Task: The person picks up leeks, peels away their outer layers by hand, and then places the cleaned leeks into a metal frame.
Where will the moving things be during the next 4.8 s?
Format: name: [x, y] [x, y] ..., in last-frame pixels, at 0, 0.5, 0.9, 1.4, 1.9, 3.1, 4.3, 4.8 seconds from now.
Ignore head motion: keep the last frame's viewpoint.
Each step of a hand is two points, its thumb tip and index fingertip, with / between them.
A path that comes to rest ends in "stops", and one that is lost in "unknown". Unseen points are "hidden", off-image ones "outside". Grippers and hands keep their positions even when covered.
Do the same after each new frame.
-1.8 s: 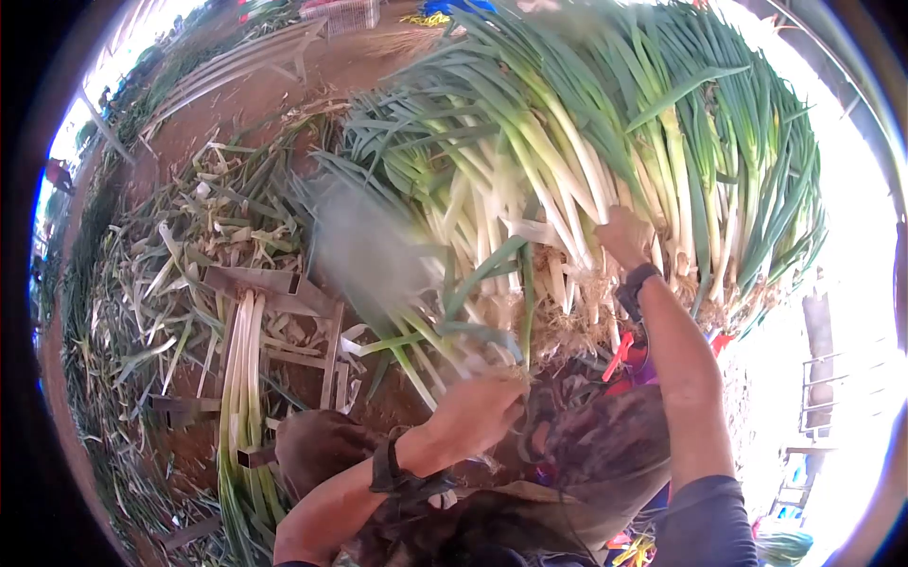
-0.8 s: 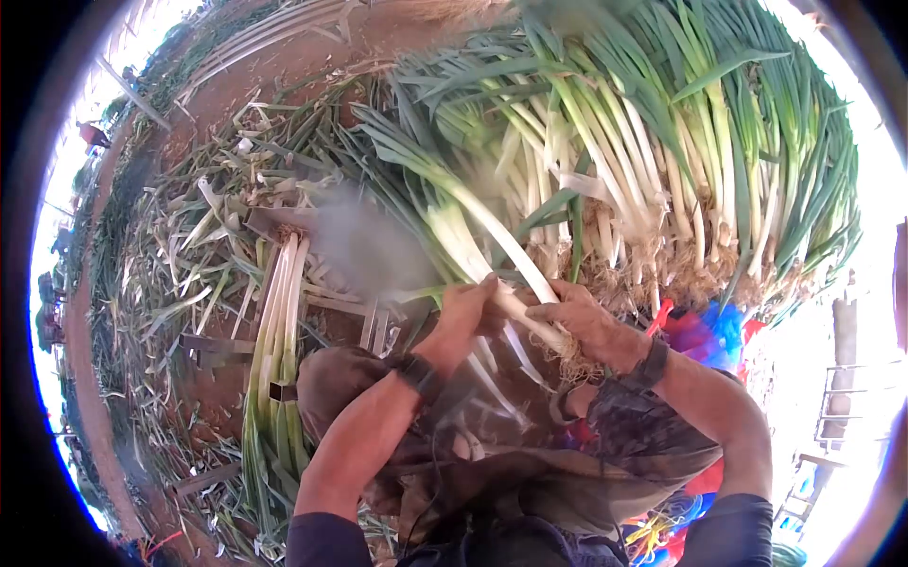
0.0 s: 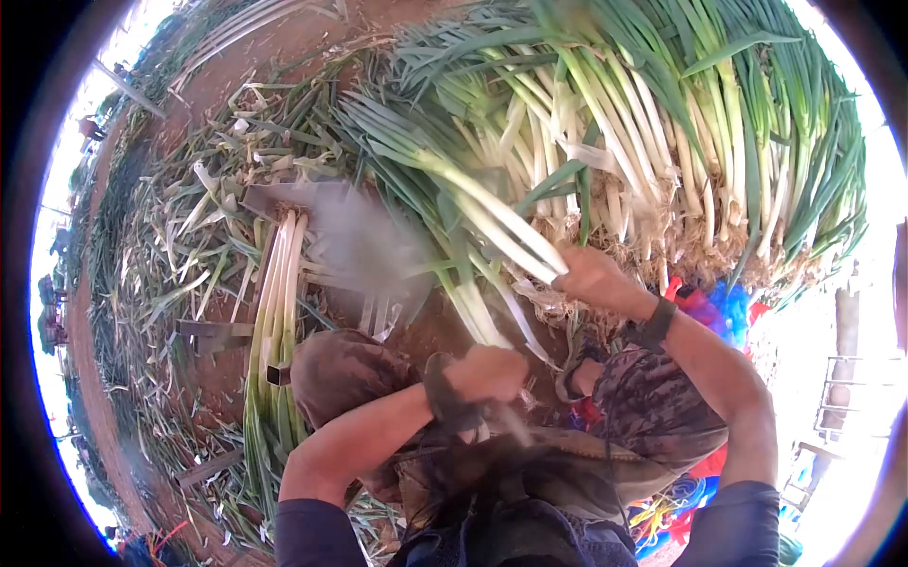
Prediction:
bunch of leeks: [475, 206] [468, 232] [471, 220] [467, 204] [466, 213] [475, 194] [474, 218] [473, 207]
left hand: [514, 380]/[504, 378] [522, 265]/[531, 289] [526, 292]/[524, 293] [531, 284]/[537, 283] [525, 286]/[530, 290] [523, 258]/[525, 253] [522, 302]/[538, 303] [530, 312]/[534, 300]
right hand: [552, 281]/[559, 258] [501, 341]/[505, 307] [627, 168]/[627, 165] [543, 258]/[555, 238] [533, 299]/[523, 289] [588, 365]/[570, 350] [548, 291]/[562, 266] [621, 183]/[631, 178]

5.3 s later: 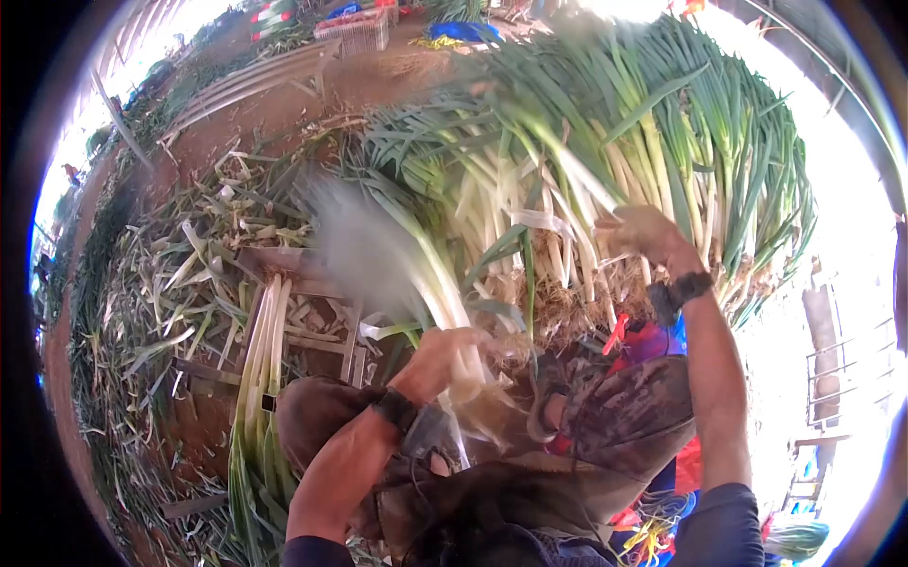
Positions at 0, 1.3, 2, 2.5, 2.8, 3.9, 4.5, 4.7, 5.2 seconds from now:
bunch of leeks: [428, 276] [441, 460] outside [512, 436] [555, 385] [574, 558] hidden hidden [205, 481]
left hand: [474, 334]/[485, 342] [466, 522]/[481, 499] [524, 535]/[276, 476] [491, 452]/[463, 379] [499, 416]/[488, 364] [598, 500]/[609, 451] unknown
right hand: [618, 218]/[610, 213] [453, 480]/[411, 477] unknown

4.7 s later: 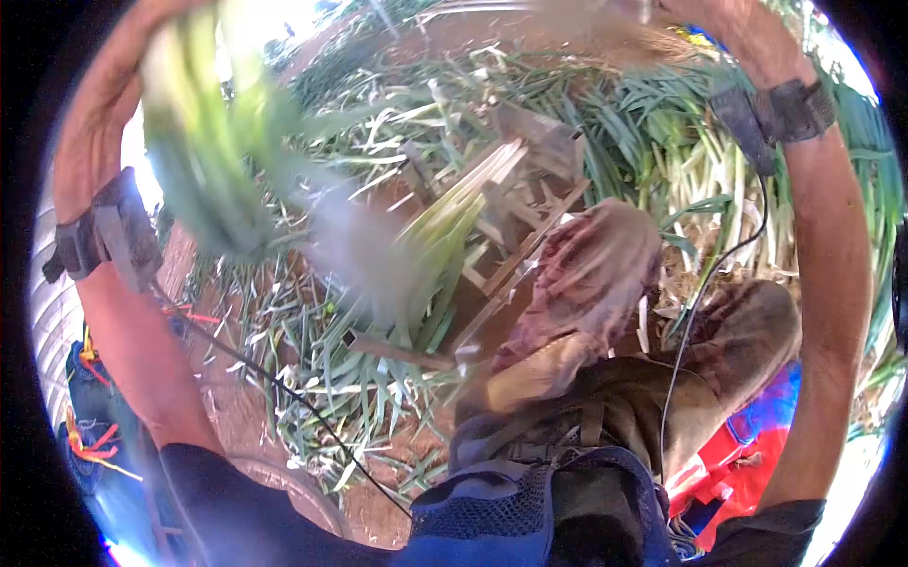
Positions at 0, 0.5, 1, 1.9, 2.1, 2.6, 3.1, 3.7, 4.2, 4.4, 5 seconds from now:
bunch of leeks: [199, 92] [383, 207] [501, 211] [494, 218] [493, 217] [496, 212] [495, 214] [498, 201] [469, 222] stops
left hand: outside [384, 218]/[395, 213] [489, 229]/[495, 230] [460, 239]/[461, 214] [458, 233]/[468, 208] [485, 259]/[478, 229] [475, 249]/[482, 224] [502, 237]/[494, 216] [419, 235]/[433, 219] [415, 258]/[425, 252] [438, 257]/[439, 226]
right hand: outside [611, 177]/[605, 173] [515, 190]/[506, 198] [514, 197]/[509, 205] [514, 193]/[508, 202] [518, 188]/[507, 196] [514, 195]/[508, 206] [516, 193]/[529, 195] [516, 215]/[511, 206] [504, 215]/[494, 209] [502, 221]/[496, 213]

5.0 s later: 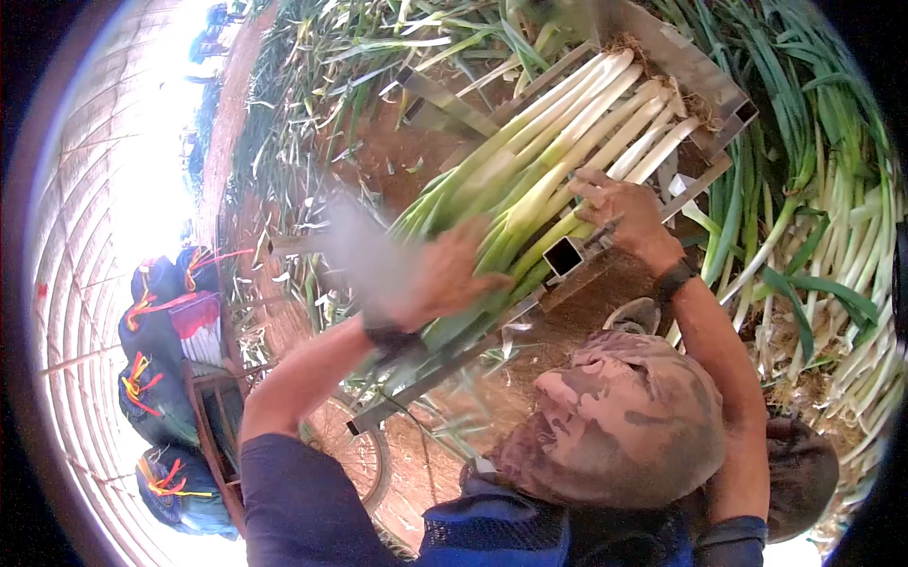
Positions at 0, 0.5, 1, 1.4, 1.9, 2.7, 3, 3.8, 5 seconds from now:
bunch of leeks: [532, 215] [541, 217] [554, 204] [564, 190] [567, 201] stops
left hand: [477, 267]/[481, 214] [485, 239]/[524, 200] [506, 248]/[519, 209] [542, 253]/[546, 214] [557, 250]/[549, 205] [558, 249]/[546, 203] [558, 251]/[546, 202] [556, 251]/[546, 202] [541, 252]/[543, 219]
right hand: [586, 204]/[579, 185] [588, 212]/[577, 188] [594, 202]/[582, 188] [608, 175]/[607, 162] [648, 144]/[639, 127] [665, 53]/[657, 44] [620, 155]/[626, 127] [591, 201]/[604, 204] [836, 318]/[834, 326]

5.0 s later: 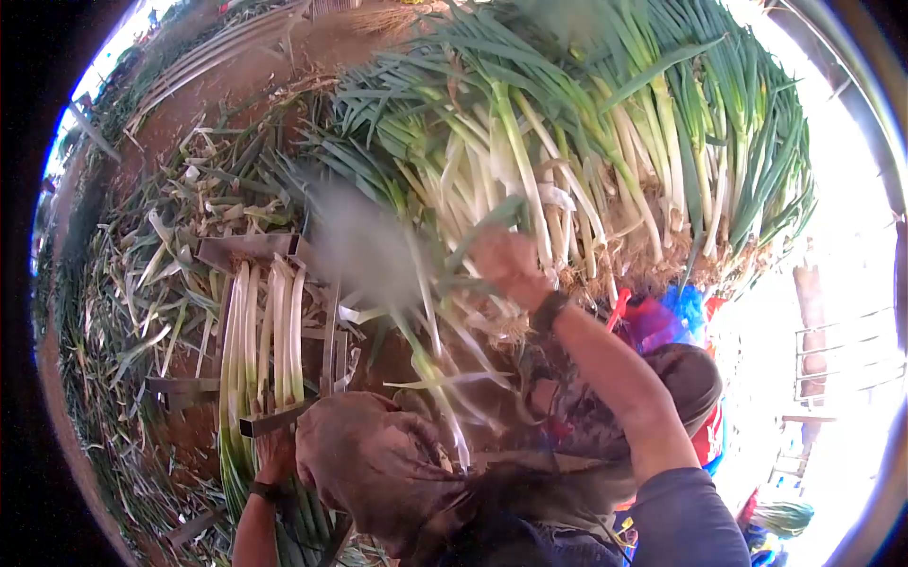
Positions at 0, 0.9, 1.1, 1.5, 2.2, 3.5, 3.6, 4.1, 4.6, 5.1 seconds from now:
curved leek: [516, 149] [375, 273] outside [143, 518] hidden [290, 389] [292, 388] [295, 394] [301, 388] hidden
left hand: [300, 433]/[284, 413] [228, 455]/[188, 418] [257, 438]/[174, 425] unknown
right hand: [480, 251]/[488, 253] [392, 453]/[399, 414] outside outside [359, 421]/[355, 421] [335, 474]/[309, 466] [335, 470]/[316, 469] [291, 366]/[279, 321] [307, 357]/[290, 332] [470, 233]/[474, 226]

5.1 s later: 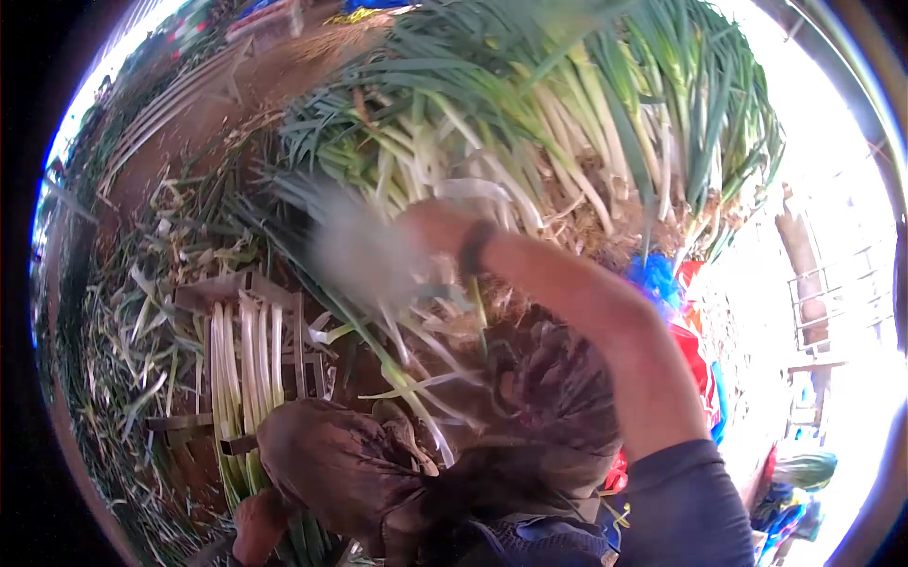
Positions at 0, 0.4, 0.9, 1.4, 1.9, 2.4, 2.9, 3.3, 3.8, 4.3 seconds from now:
thick leek: [596, 99] [602, 105] [493, 181] [356, 296] [318, 219] [338, 232] [356, 233] [359, 248] [360, 285] hidden
slender leek: hidden hidden hidden [473, 140] [473, 140] [460, 151] [433, 135] [401, 171] [378, 218] [348, 214]
left hand: [291, 510]/[279, 499] [288, 536]/[265, 516] [411, 474]/[403, 453] [414, 341]/[423, 350] [376, 278]/[371, 274] [393, 284]/[385, 278] [406, 291]/[388, 276] [415, 293]/[402, 284] [435, 307]/[438, 304] [385, 288]/[387, 289]
right hand: [399, 243]/[403, 234] [585, 204]/[593, 166] [491, 225]/[501, 202] [425, 380]/[416, 366] [520, 205]/[530, 194] [503, 203]/[503, 204] [492, 208]/[498, 214] [454, 278]/[465, 261] [421, 322]/[431, 285] [461, 306]/[463, 310]

